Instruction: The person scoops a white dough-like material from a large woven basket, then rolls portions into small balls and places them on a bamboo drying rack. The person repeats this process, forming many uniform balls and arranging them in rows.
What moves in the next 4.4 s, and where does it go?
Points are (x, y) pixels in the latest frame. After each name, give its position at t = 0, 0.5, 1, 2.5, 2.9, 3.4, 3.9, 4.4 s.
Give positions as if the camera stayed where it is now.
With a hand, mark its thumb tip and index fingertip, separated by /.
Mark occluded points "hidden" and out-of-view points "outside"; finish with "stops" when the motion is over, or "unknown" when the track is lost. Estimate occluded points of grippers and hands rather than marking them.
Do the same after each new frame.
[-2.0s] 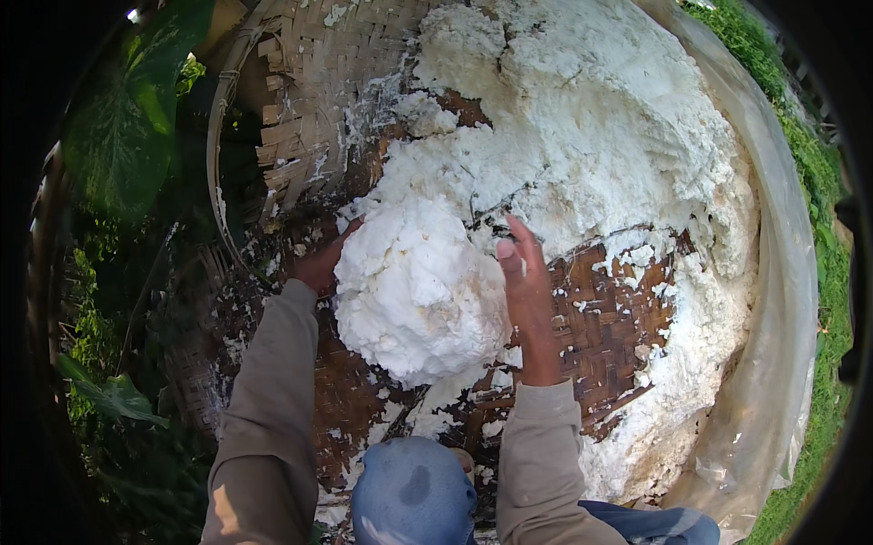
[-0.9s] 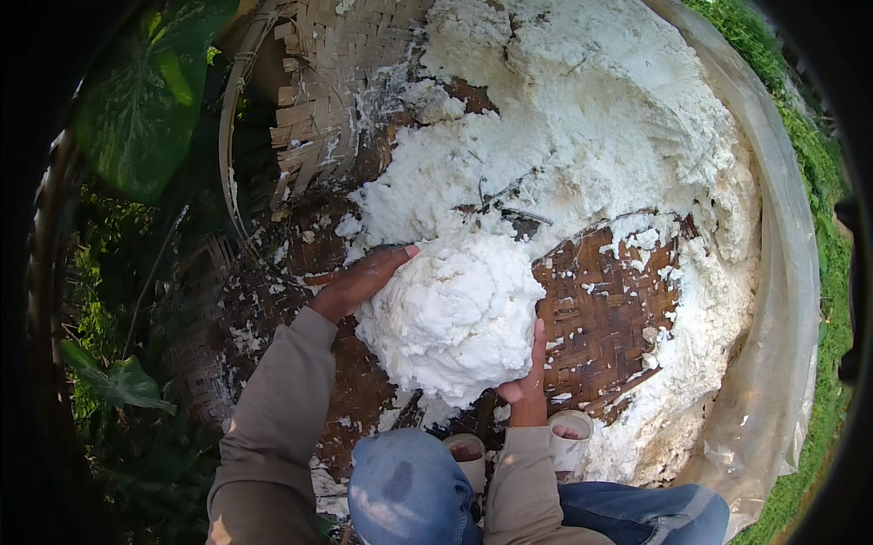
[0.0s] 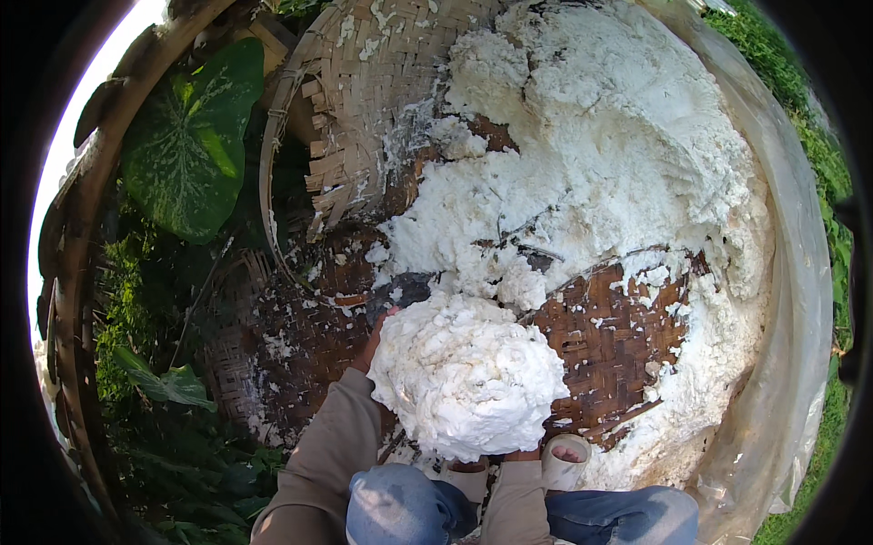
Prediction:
large white dough lump: (467, 376) (600, 477) hidden hidden hidden hidden hidden hidden
large white dough lump: hidden hidden hidden hidden hidden (562, 96) (555, 133) (566, 149)
left hand: (393, 317)/(418, 316) (426, 313)/(477, 320) unknown
right hand: (545, 378)/(519, 362) (788, 435)/(737, 399) unknown

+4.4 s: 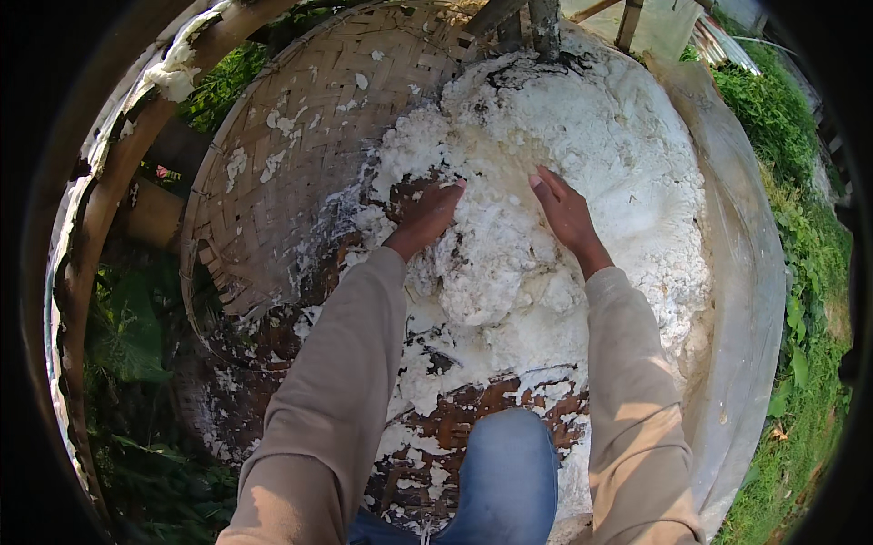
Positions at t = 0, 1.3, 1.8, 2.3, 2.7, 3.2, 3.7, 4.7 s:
large white dough lump: (488, 259) (452, 288) (438, 325) (455, 330) (444, 360) (447, 358) (441, 377) (444, 387)
left hand: (461, 189)/(454, 187) (402, 220)/(422, 228) (388, 256)/(400, 244) (429, 264)/(424, 273) (408, 306)/(415, 306) (385, 274)/(404, 289) (405, 327)/(421, 317) (365, 357)/(392, 349)
right hand: (522, 184)/(534, 172) (473, 231)/(470, 224) (410, 270)/(425, 243) (501, 279)/(492, 265) (448, 332)/(459, 291) (531, 305)/(510, 301) (472, 343)/(473, 324) (523, 395)/(486, 385)

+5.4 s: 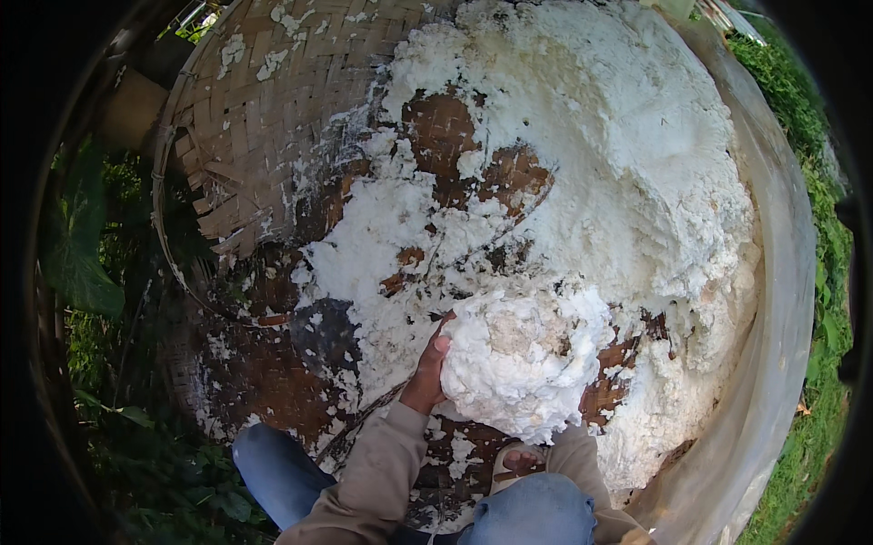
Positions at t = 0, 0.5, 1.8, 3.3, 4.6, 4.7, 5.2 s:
large white dough lump: (522, 360) (519, 338) hidden hidden hidden hidden hidden
left hand: (435, 323)/(469, 308) (446, 299)/(491, 295) unknown
right hand: (595, 352)/(559, 332) (605, 355)/(578, 334) unknown

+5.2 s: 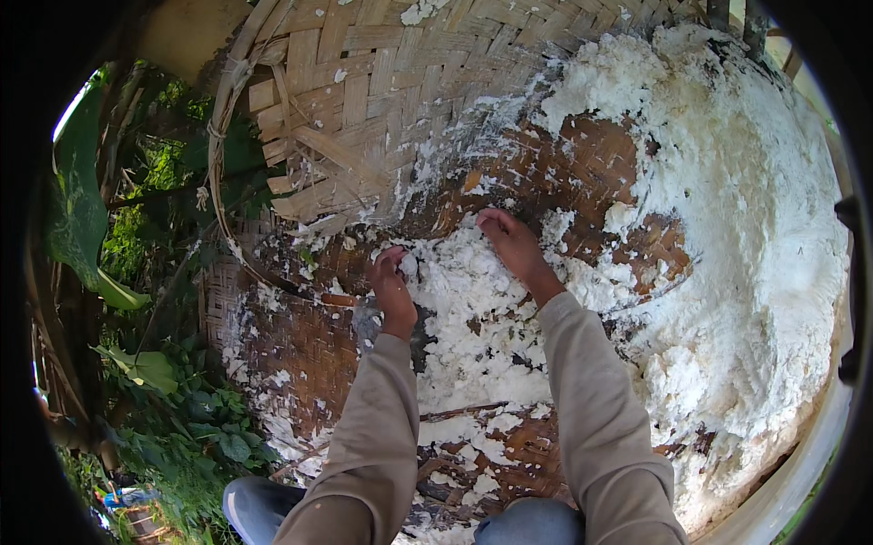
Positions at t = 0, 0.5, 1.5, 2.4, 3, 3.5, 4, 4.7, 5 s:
speckled medium dough lump: (453, 275) (447, 323) (466, 356) (442, 374) (448, 398) (422, 397) (432, 393) (564, 444) hidden
left hand: (386, 255)/(397, 249) (410, 301)/(427, 280) (461, 357)/(452, 330) (434, 379)/(435, 352) (454, 373)/(455, 362) (369, 375)/(385, 367) (386, 373)/(408, 365) (536, 412)/(525, 370) unknown
right hand: (478, 222)/(481, 214) (443, 349)/(442, 293) (464, 376)/(476, 335) (445, 393)/(454, 359) (457, 377)/(466, 372) (459, 354)/(466, 353) (446, 345)/(436, 353) (651, 403)/(589, 386) unknown

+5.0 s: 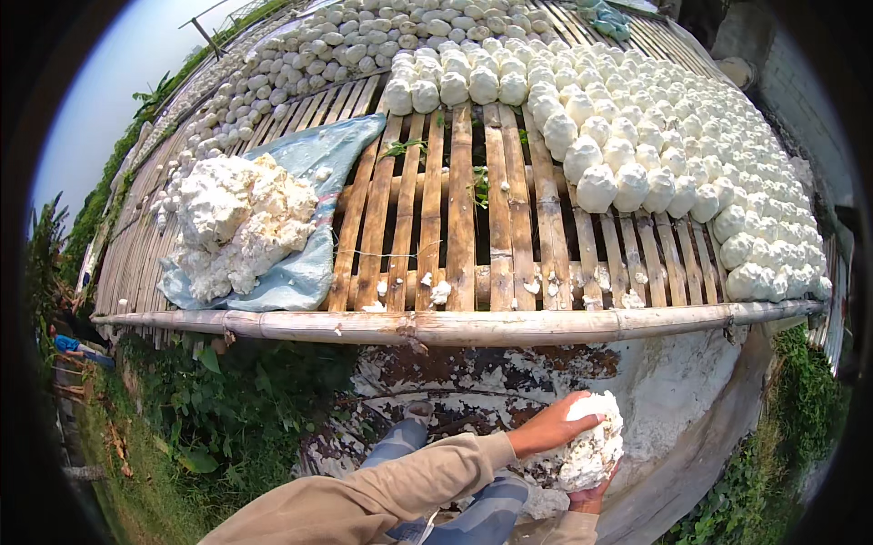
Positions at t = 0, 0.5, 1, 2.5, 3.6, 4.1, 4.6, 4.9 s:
speckled medium dough lump: (592, 440) (244, 108) (239, 208) hidden hidden hidden hidden hidden
small white dough ball: hidden hidden hidden (240, 193) (391, 135) (457, 111) (530, 115) (524, 108)
left hand: (600, 414)/(589, 394) (157, 216)/(185, 199) (220, 212)/(217, 206) (238, 207)/(275, 191) (376, 138)/(418, 148) (427, 101)/(463, 120) (520, 79)/(516, 99) (499, 91)/(488, 111)
right hand: (624, 445)/(603, 420) (231, 116)/(307, 63) (244, 237)/(244, 201) (234, 158)/(249, 149) (390, 117)/(413, 109) (442, 124)/(476, 113) (524, 118)/(550, 108) (518, 118)/(544, 101)

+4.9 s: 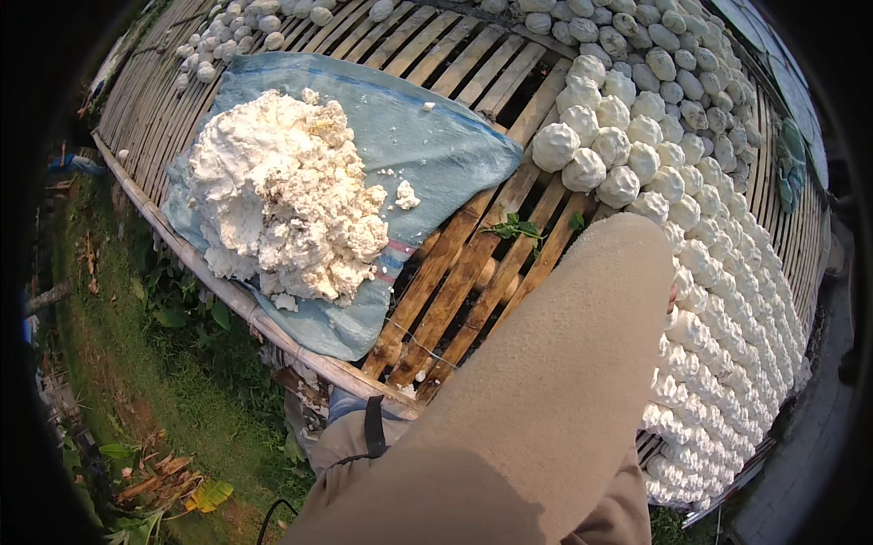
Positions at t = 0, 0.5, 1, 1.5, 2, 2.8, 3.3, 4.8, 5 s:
small white dough ball: hidden (268, 169) (247, 190) (214, 219) (298, 289) (441, 360) (659, 344) (606, 319) (606, 319)
small white dough ball: hidden hidden hidden hidden hidden hidden hidden (250, 215) (226, 210)
left hand: (652, 267)/(626, 258) (288, 164)/(286, 153) (237, 164)/(280, 154) (230, 191)/(272, 178) (307, 237)/(367, 238) (434, 281)/(478, 297) (541, 277)/(549, 274) (222, 206)/(250, 190) (213, 201)/(242, 185)
right hand: (641, 273)/(675, 282) (361, 202)/(368, 196) (285, 164)/(297, 160) (236, 193)/(250, 172) (309, 271)/(344, 245) (459, 335)/(495, 309) (614, 309)/(645, 318) (241, 199)/(264, 184) (211, 192)/(227, 175)

